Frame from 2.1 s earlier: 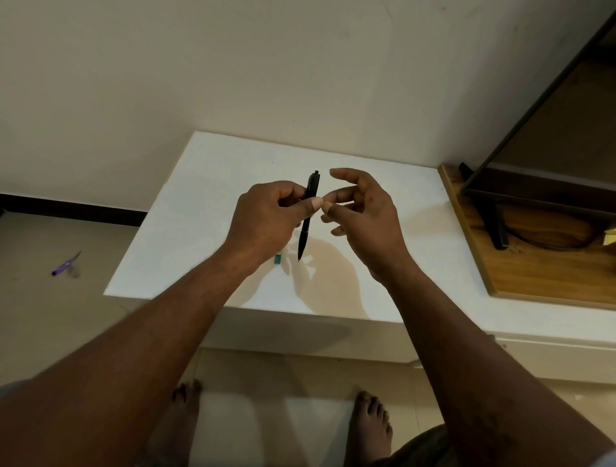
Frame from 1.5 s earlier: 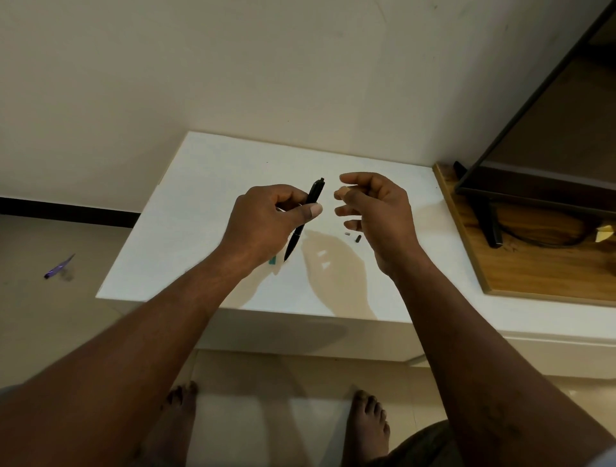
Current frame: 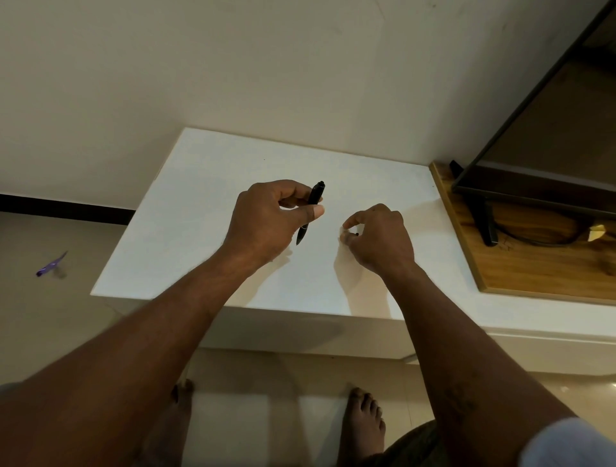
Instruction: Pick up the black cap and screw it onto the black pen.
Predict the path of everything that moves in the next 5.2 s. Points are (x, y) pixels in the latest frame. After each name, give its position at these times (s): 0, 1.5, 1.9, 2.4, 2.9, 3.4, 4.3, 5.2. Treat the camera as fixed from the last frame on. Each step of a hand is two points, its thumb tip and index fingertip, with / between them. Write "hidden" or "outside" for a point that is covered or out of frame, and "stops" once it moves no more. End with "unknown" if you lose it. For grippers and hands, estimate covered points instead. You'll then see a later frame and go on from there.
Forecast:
black mechanical pencil (pen): (310, 212) (303, 196) (302, 195) (301, 194) (301, 196) (302, 197) (302, 198) (299, 203)
tiny pencil eraser plug: (344, 234) hidden hidden hidden hidden (333, 185) (332, 186) (332, 196)
left hand: (319, 205)/(316, 198) (311, 195)/(312, 191) (308, 195)/(311, 192) (307, 192)/(311, 190) (309, 194)/(313, 191) (312, 196)/(315, 192) (311, 198)/(313, 192) (310, 204)/(313, 194)
right hand: (344, 229)/(346, 226) (359, 179)/(358, 174) (362, 170)/(356, 169) (355, 175)/(350, 168) (346, 183)/(341, 180) (341, 185)/(336, 186) (340, 185)/(337, 188) (340, 193)/(337, 198)

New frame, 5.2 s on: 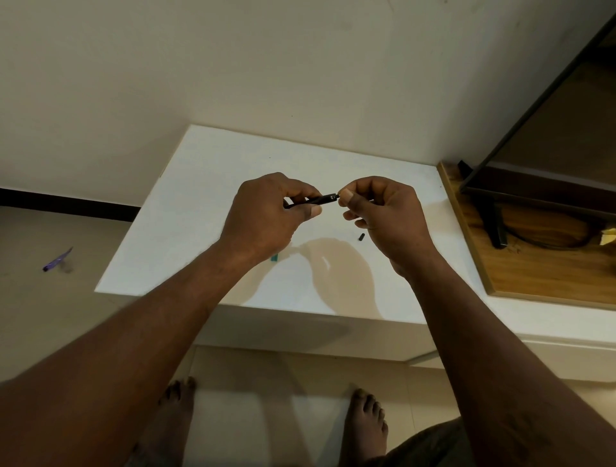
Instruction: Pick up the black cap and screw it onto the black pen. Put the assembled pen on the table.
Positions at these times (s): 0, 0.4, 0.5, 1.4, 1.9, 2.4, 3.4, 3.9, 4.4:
black mechanical pencil (pen): (305, 202) (305, 202) (305, 203) (306, 201) (308, 205) (308, 208) (310, 215) stops
left hand: (316, 204)/(319, 193) (317, 203)/(318, 193) (317, 203)/(318, 193) (318, 202)/(319, 192) (320, 206)/(322, 194) (320, 208)/(322, 199) (317, 217)/(311, 213) (316, 220)/(307, 217) (317, 220)/(307, 218)
right hand: (347, 193)/(344, 197) (346, 193)/(344, 200) (345, 193)/(344, 201) (355, 188)/(350, 195) (354, 196)/(349, 201) (351, 199)/(348, 209) (367, 191)/(360, 210) (365, 236)/(374, 232) (361, 240)/(362, 235)

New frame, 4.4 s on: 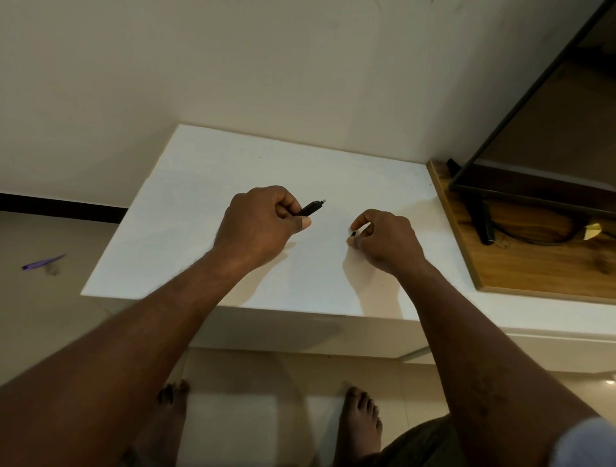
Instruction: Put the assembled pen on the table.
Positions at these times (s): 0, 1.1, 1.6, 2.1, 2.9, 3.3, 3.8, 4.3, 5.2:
black mechanical pencil (pen): (298, 216) (297, 199) (296, 200) (296, 200) (297, 201) (298, 203) (299, 204) (301, 208) (310, 212)
small black cap: (353, 234) (364, 174) (343, 186) (339, 190) (333, 194) (335, 198) (334, 199) (333, 206) (340, 193)
tiny pencil eraser plug: (324, 201) (328, 188) (330, 192) (330, 193) hidden hidden hidden hidden hidden
left hand: (307, 218)/(297, 217) (303, 197)/(304, 195) (304, 196)/(304, 189) (305, 196)/(306, 190) (305, 199)/(307, 193) (306, 203)/(309, 197) (306, 203)/(309, 200) (310, 208)/(312, 202) (310, 212)/(314, 214)
right hand: (352, 238)/(353, 233) (371, 182)/(358, 181) (352, 186)/(341, 188) (348, 189)/(338, 189) (342, 195)/(337, 194) (339, 199)/(339, 199) (340, 199)/(337, 204) (334, 194)/(333, 217) (346, 192)/(341, 192)

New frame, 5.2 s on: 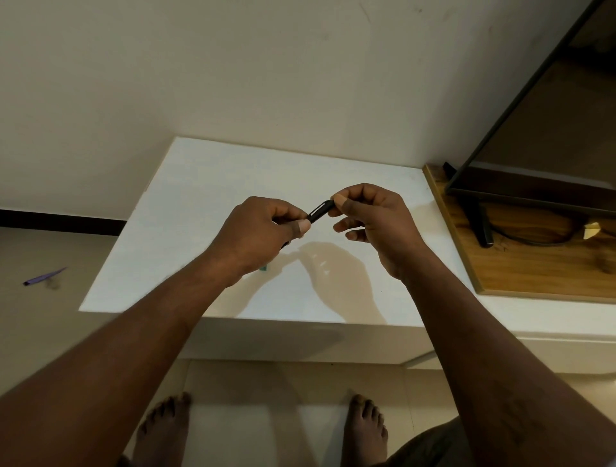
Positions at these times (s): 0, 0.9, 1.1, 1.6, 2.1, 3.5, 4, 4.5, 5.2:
black mechanical pencil (pen): (306, 221) (304, 218) (304, 219) (307, 222) (306, 222) (339, 215) (347, 218) (352, 217) (370, 218)
small black cap: (334, 202) (336, 200) (334, 204) (337, 210) (337, 209) (355, 172) (359, 175) (369, 179) (402, 181)
left hand: (306, 221)/(310, 223) (301, 216)/(305, 216) (302, 217)/(306, 219) (306, 219)/(310, 222) (306, 220)/(310, 223) (326, 235)/(333, 242) (334, 245)/(339, 248) (333, 251)/(331, 252) (327, 276)/(333, 274)
right hand: (341, 200)/(336, 201) (343, 190)/(338, 206) (338, 199)/(333, 205) (337, 193)/(341, 212) (331, 196)/(344, 211) (357, 176)/(331, 188) (359, 183)/(334, 185) (372, 178)/(348, 185) (396, 176)/(384, 210)

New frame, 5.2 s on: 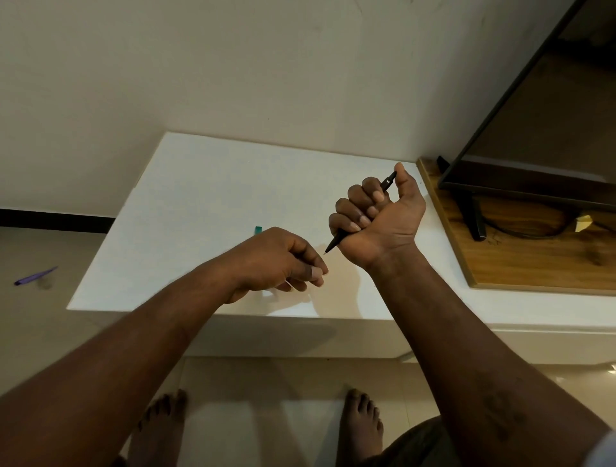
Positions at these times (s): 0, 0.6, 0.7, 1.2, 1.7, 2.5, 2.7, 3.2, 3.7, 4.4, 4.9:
black mechanical pencil (pen): (362, 212) (362, 210) (359, 210) (357, 210) (361, 208) (371, 210) (376, 208) stops
small black cap: (394, 174) (391, 172) (389, 171) (387, 172) (393, 168) (407, 175) (413, 175) (422, 177) (422, 177) (418, 177) (417, 178)
left hand: (319, 271)/(325, 269) (318, 270)/(322, 267) (319, 271)/(322, 267) (316, 273)/(320, 266) (313, 276)/(319, 268) (317, 267)/(314, 269) (320, 264)/(310, 269) (314, 263)/(314, 262) (317, 257)/(317, 257) (320, 254)/(318, 254) (317, 264)/(308, 253)
right hand: (388, 170)/(376, 204) (385, 168)/(377, 203) (384, 167)/(374, 204) (382, 165)/(373, 203) (393, 158)/(377, 202) (407, 165)/(388, 202) (413, 166)/(392, 201) (425, 167)/(399, 199) stops

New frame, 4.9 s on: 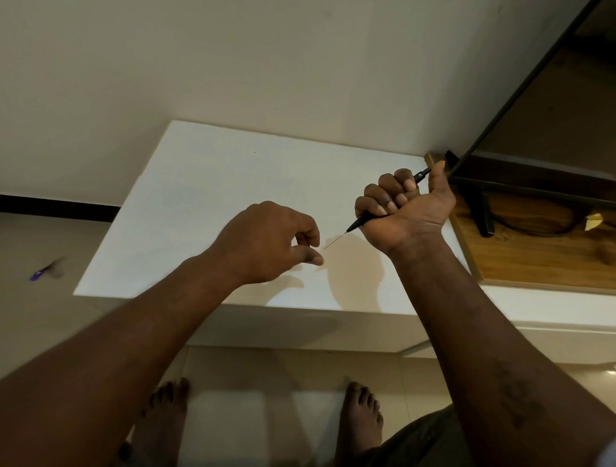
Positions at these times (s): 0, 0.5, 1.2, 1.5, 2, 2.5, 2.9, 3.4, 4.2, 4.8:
black mechanical pencil (pen): (388, 200) (385, 201) (378, 204) (372, 206) (365, 208) (363, 209) (360, 211) (335, 192) (322, 186) (324, 190)
small black cap: (427, 170) (423, 171) (414, 172) (408, 172) (400, 175) (397, 176) (395, 177) hidden hidden hidden
left hand: (323, 255)/(314, 244) (329, 248)/(310, 245) (331, 247)/(311, 242) (331, 246)/(311, 243) (331, 246)/(312, 242) (330, 243)/(310, 240) (330, 242)/(307, 240) (311, 187)/(299, 193) (277, 173)/(281, 171) (307, 189)/(307, 172)
right hand: (433, 163)/(405, 192) (427, 164)/(403, 191) (420, 165)/(395, 195) (412, 166)/(388, 196) (403, 168)/(380, 199) (394, 170)/(376, 201) (390, 171)/(373, 199) (343, 188)/(330, 194) (328, 184)/(324, 191) (320, 188)/(311, 196)

